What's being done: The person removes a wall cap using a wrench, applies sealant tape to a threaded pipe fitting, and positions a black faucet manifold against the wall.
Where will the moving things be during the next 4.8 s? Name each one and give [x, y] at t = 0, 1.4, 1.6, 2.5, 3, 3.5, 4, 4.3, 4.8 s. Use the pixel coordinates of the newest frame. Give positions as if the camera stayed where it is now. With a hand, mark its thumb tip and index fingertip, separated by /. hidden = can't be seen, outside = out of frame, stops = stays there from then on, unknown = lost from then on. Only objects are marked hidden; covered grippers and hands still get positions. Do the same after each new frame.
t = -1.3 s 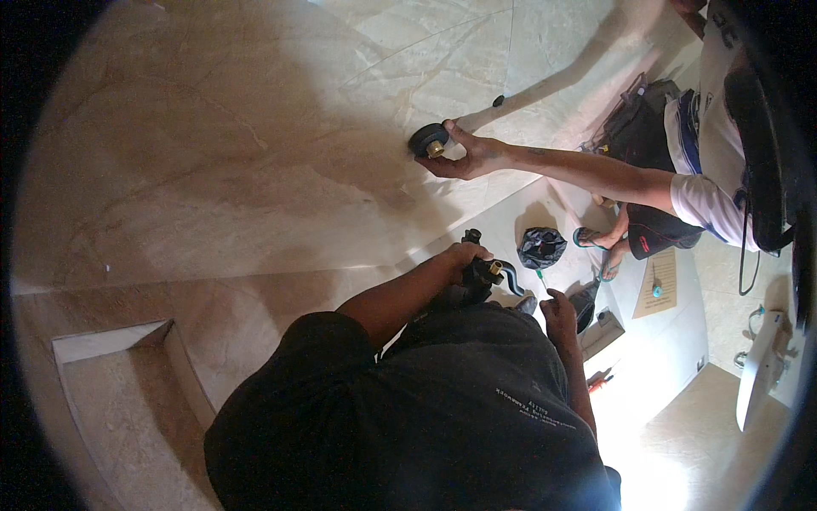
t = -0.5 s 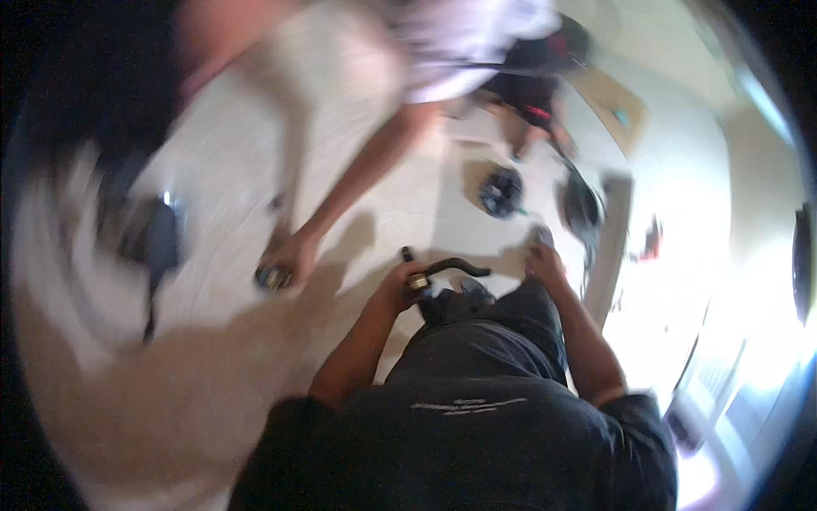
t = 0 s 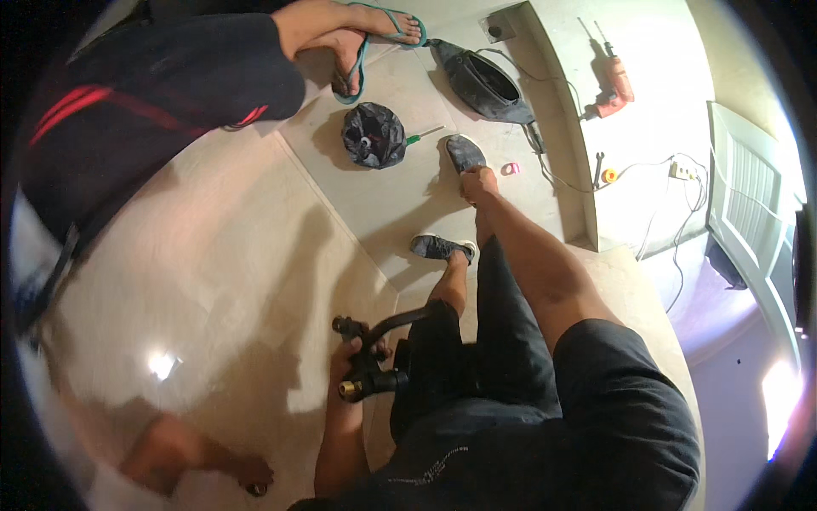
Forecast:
black faucet manifold: [363, 360] [353, 394] [350, 429] [349, 436] [320, 461] [311, 453] [309, 437] [303, 437] [299, 452]
green-handled screwdriver: [420, 135] [466, 443] [450, 488] [475, 458] [387, 506] outside outside outside outside
left hand: [356, 338]/[368, 328] [331, 358]/[323, 338] [324, 405]/[311, 383] [330, 419]/[334, 392] [246, 441]/[316, 441] [243, 440]/[294, 436] [232, 423]/[290, 417] [225, 426]/[283, 416] [214, 443]/[269, 437]
right hand: [461, 173]/[460, 177] [489, 445]/[484, 435] [473, 479]/[462, 479] [490, 443]/[467, 414] [405, 494]/[372, 456] [386, 508]/[349, 475] outside/[352, 485] outside outside

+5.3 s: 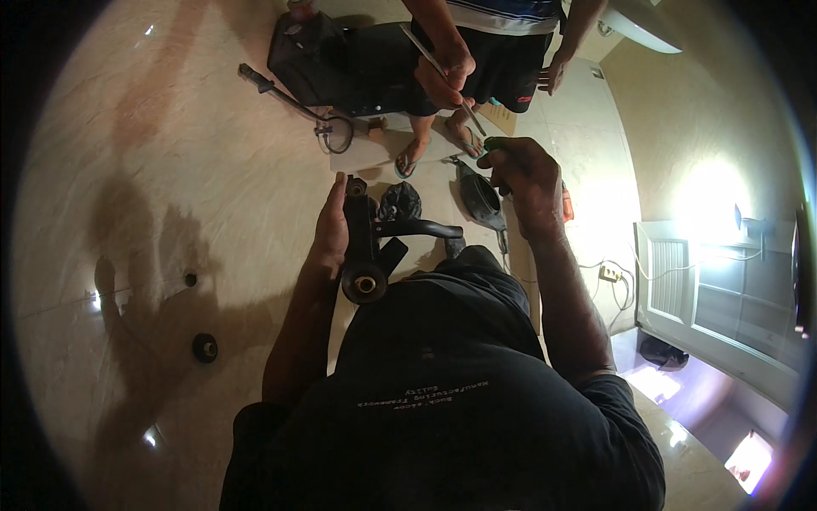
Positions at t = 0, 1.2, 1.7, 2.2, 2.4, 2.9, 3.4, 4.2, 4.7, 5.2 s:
green-handled screwdriver: [489, 147] [477, 148] [479, 158] [458, 157] [457, 159] [427, 239] [430, 242] [417, 238] [412, 237] [407, 238]
left hand: [338, 172]/[369, 199] [340, 173]/[373, 200] [342, 176]/[372, 199] [338, 177]/[369, 200] [330, 173]/[363, 192] [301, 183]/[335, 192] [301, 186]/[334, 193] [320, 185]/[335, 187] [328, 196]/[332, 186] [319, 184]/[330, 186]
right hand: [497, 156]/[494, 148] [492, 157]/[478, 169] [485, 176]/[481, 185] [464, 170]/[458, 164] [463, 197]/[462, 178] [466, 258]/[457, 235] [472, 257]/[461, 235] [461, 259]/[449, 235] [459, 254]/[441, 226] [445, 252]/[441, 236]

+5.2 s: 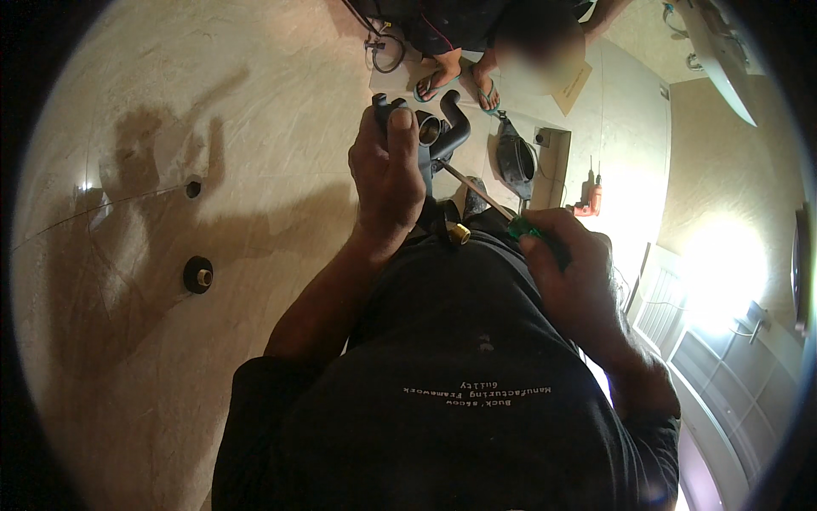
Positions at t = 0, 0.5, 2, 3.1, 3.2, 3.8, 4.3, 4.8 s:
black faucet manifold: [426, 175] [422, 180] [458, 161] [382, 207] [370, 210] [292, 236] [273, 249] [294, 255]
green-handled screwdriver: [513, 221] [507, 218] [523, 149] hidden hidden hidden hidden hidden
left hand: [406, 111]/[412, 115] [397, 124]/[401, 126] [464, 118]/[465, 141] [340, 164]/[361, 177] [317, 182]/[346, 187] [261, 307]/[281, 266] [254, 291]/[269, 271] [275, 290]/[284, 275]
right hand: [532, 241]/[529, 221] [530, 225]/[518, 226] [498, 176]/[503, 163] [447, 167]/[449, 137] [445, 179]/[438, 141] [310, 189]/[291, 176] [273, 209]/[260, 196] [284, 213]/[276, 189]

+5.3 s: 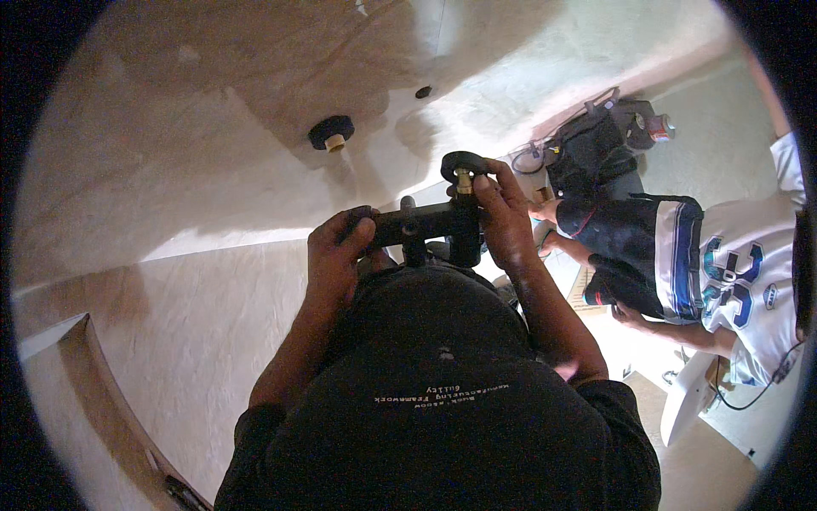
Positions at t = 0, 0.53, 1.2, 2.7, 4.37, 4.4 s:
black faucet manifold: [415, 226] [411, 228] [430, 333] [437, 356] [414, 346] [413, 346]
left hand: [370, 223]/[374, 218] [362, 225]/[367, 220] [379, 335]/[380, 317] [354, 383]/[378, 359] [350, 356]/[362, 336] [348, 356]/[362, 336]
right hand: [480, 177]/[469, 166] [459, 203]/[472, 170] [515, 287]/[474, 249] [503, 301]/[490, 272] [470, 316]/[434, 321] [468, 316]/[433, 324]

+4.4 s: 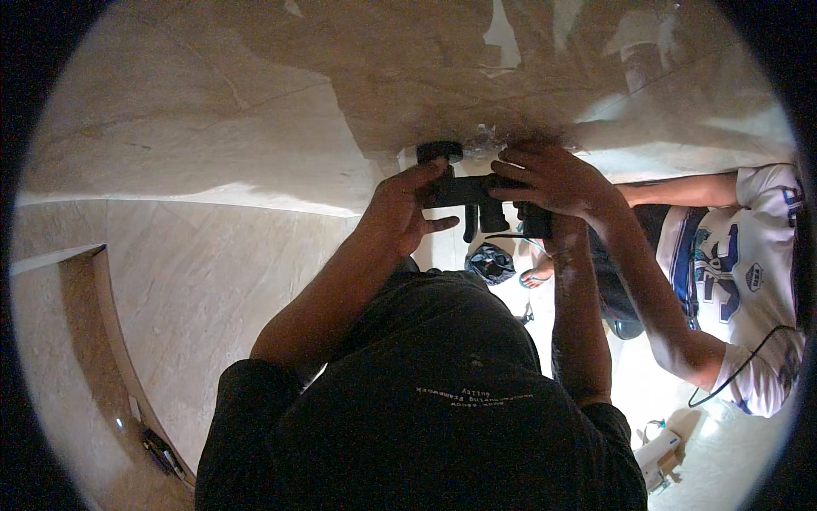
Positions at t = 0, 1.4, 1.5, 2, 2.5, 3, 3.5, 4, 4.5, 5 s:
black faucet manifold: [476, 192] [480, 177] [485, 178] [481, 177] [477, 174] [478, 168] [486, 164] [492, 168] [485, 160] [481, 171]
left hand: [435, 163]/[444, 166] [433, 156]/[442, 155] [437, 157]/[444, 156] [439, 156]/[443, 158] [428, 149]/[435, 149] [443, 147]/[454, 150] [445, 141]/[455, 144] [454, 148]/[463, 150] [444, 139]/[453, 142] [442, 147]/[451, 152]
right hand: [521, 192]/[494, 187] [524, 156]/[534, 148] [529, 161]/[534, 154] [535, 162]/[535, 156] [529, 155]/[534, 155] [518, 153]/[527, 154] [523, 150]/[531, 152] [527, 155]/[535, 157] [517, 149]/[527, 151] [526, 156]/[528, 156]

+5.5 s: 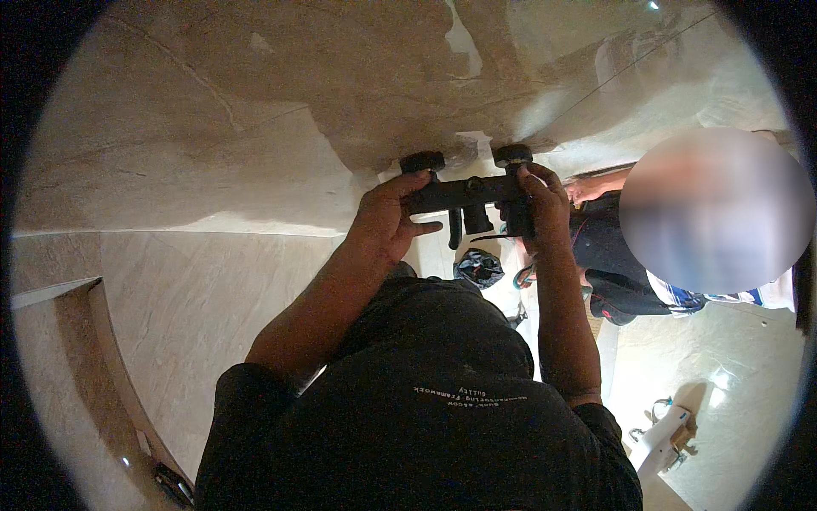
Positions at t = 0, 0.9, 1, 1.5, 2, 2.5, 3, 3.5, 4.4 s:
black faucet manifold: [470, 193] [469, 193] [469, 193] [465, 195] [459, 184] [455, 148] [496, 120] stops
left hand: [416, 173]/[426, 172] [411, 173]/[428, 169] [414, 174]/[429, 171] [414, 176]/[422, 176] [398, 168]/[415, 164] [404, 127]/[415, 126] [445, 94]/[449, 110] [457, 92]/[454, 111] [449, 90]/[457, 102]
right hand: [523, 167]/[521, 166] [524, 168]/[521, 167] [525, 168]/[521, 167] [523, 168]/[521, 167] [506, 158]/[510, 157] [500, 132]/[503, 132] [543, 103]/[535, 112] stops

